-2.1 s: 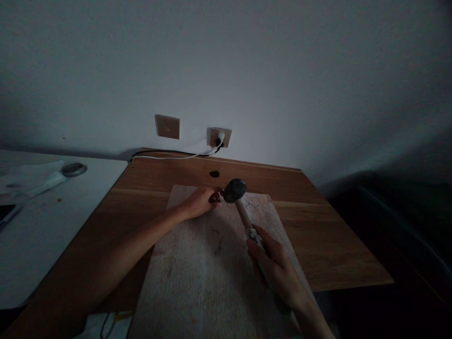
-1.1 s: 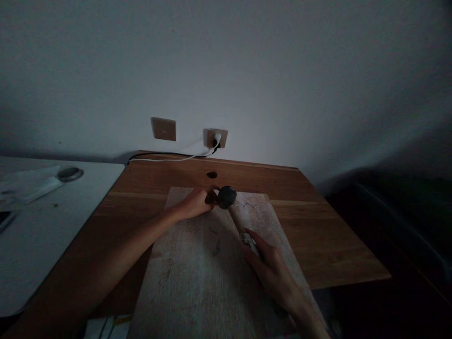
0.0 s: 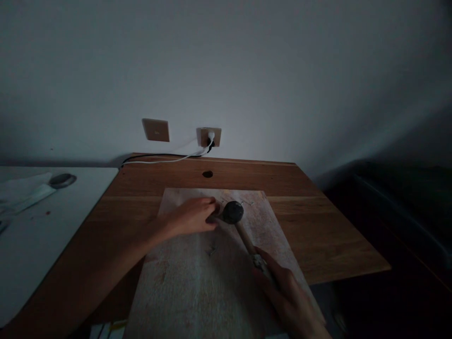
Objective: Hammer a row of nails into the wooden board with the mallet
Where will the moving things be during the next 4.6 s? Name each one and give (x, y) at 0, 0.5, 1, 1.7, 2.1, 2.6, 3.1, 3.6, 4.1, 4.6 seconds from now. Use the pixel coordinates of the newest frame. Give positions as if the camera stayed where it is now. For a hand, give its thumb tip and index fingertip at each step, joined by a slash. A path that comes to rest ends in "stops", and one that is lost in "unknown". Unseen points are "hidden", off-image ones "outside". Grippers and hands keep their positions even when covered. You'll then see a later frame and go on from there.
black rubber mallet with wooden handle: (251, 249) (259, 253) (257, 252) (258, 252) (259, 252) (234, 230) (230, 227) (229, 228) (245, 245) (246, 245)
left hand: (214, 221)/(214, 216) (221, 221)/(223, 228) (201, 201)/(206, 199) (204, 205)/(207, 203) (203, 204)/(202, 203) (202, 204)/(204, 202) (201, 205)/(204, 204) (201, 205)/(203, 205) (211, 242)/(214, 244) (196, 207)/(199, 207)
right hand: (255, 267)/(249, 250) (264, 272)/(258, 256) (263, 271)/(259, 255) (263, 270)/(259, 255) (263, 273)/(260, 256) (232, 242)/(230, 231) (228, 239)/(225, 230) (226, 240)/(224, 230) (247, 263)/(243, 248) (248, 262)/(245, 249)

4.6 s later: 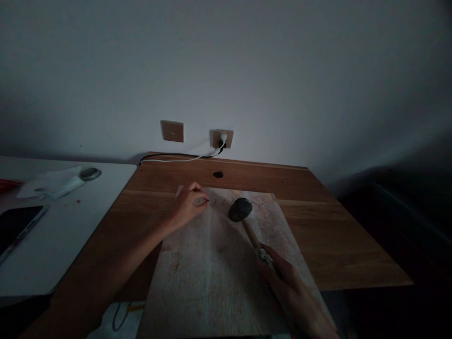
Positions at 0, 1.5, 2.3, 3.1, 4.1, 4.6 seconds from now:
black rubber mallet with wooden handle: (256, 244) (255, 246) (234, 222) (232, 221) (254, 246) (256, 253)
left hand: (208, 204)/(211, 205) (207, 202)/(208, 199) (206, 201)/(207, 200) (206, 203)/(207, 199) (216, 244)/(219, 244) (196, 200)/(201, 201)
right hand: (258, 260)/(255, 249) (257, 262)/(255, 248) (231, 235)/(229, 226) (228, 231)/(227, 223) (256, 264)/(254, 248) (260, 269)/(257, 254)

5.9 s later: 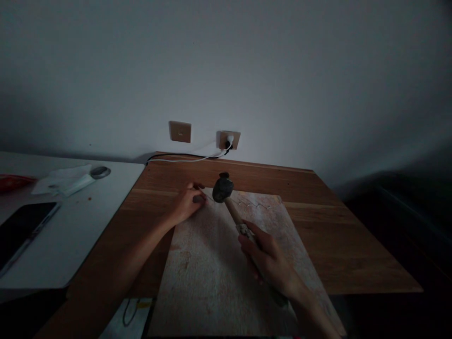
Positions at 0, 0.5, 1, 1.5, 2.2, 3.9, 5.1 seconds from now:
black rubber mallet with wooden handle: (240, 224) (229, 224) (235, 228) (263, 260) (253, 247) stops
pale wooden board: (233, 250) (233, 250) (233, 250) (233, 250) (233, 250) (318, 234) (226, 236)
left hand: (205, 201)/(205, 200) (204, 202)/(206, 200) (205, 202)/(205, 198) (207, 186)/(207, 183) (195, 241)/(193, 227) (272, 193)/(271, 187) (193, 182)/(193, 180)
right hand: (238, 235)/(233, 225) (226, 233)/(223, 224) (234, 241)/(229, 234) (265, 273)/(252, 258) (276, 295)/(283, 267) (397, 266)/(393, 258) (265, 252)/(245, 236)

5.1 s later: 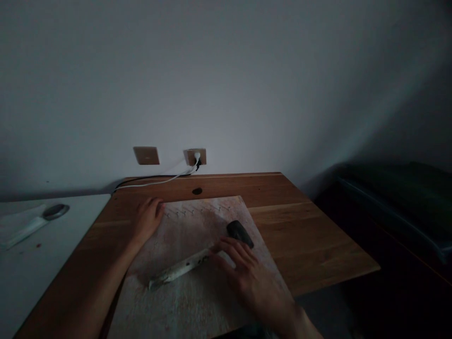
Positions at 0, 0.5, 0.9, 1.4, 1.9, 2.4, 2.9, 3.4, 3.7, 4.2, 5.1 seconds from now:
black rubber mallet with wooden handle: (210, 252) (220, 276) (236, 276) (239, 273) (239, 273) (239, 273) (239, 273) (239, 273) (239, 273) (239, 273) (204, 259)
pale wooden board: (201, 257) (200, 265) (197, 270) (197, 270) (197, 270) (197, 270) (197, 270) (197, 270) (197, 270) (197, 270) (191, 262)
left hand: (163, 205)/(164, 203) (164, 211)/(168, 209) (164, 212)/(168, 210) (167, 222)/(173, 222) (184, 230)/(185, 224) (181, 217)/(179, 220) (185, 219)/(190, 218) (189, 215)/(185, 217) (190, 226)/(187, 222) (166, 261)/(169, 255) (125, 335)/(138, 304)
right hand: (231, 268)/(210, 255) (214, 300)/(209, 282) (227, 305)/(225, 281) (226, 212)/(234, 213) (216, 215)/(221, 216) (213, 216)/(216, 217) (213, 218)/(207, 216) (204, 219)/(199, 218) (192, 217)/(196, 217) (201, 224)/(194, 221) (205, 267)/(194, 254)

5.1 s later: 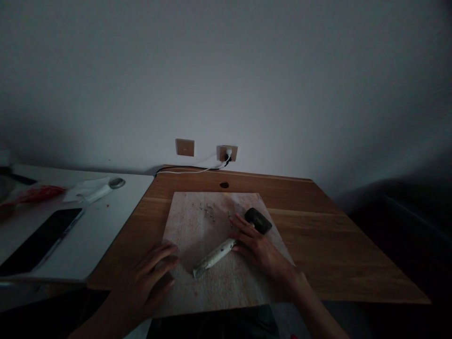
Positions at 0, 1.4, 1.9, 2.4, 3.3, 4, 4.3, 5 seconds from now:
black rubber mallet with wooden handle: (237, 240) (176, 226) (176, 226) (176, 226) (251, 245) (290, 250) (293, 250) (300, 252)
pale wooden board: (220, 243) (169, 229) (169, 229) (177, 229) (230, 246) stops
left hand: (169, 282)/(178, 263) (93, 259)/(99, 250) (107, 233)/(108, 225) (126, 231)/(122, 221) (211, 229)/(214, 224) (234, 224)/(236, 224) (248, 230)/(246, 217) (228, 219)/(228, 213)
right hand: (234, 249)/(225, 236) (239, 245)/(240, 235) (261, 237)/(243, 238) (226, 267)/(223, 245) (246, 257)/(243, 243) (287, 278)/(276, 273) unknown

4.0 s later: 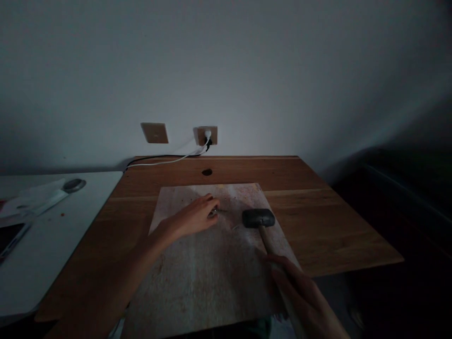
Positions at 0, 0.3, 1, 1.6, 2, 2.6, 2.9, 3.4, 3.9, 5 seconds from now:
black rubber mallet with wooden handle: (270, 250) (275, 249) (285, 245) (284, 244) (288, 240) (290, 236) (288, 238) (277, 228) (267, 215) (265, 216)
small metal nail: hidden hidden (209, 207) (239, 192) (246, 192) stops
left hand: (216, 215)/(218, 214) (231, 220)/(229, 205) (209, 210)/(210, 203) (237, 195)/(240, 195) (248, 193)/(245, 196) (241, 196)/(246, 196) stops

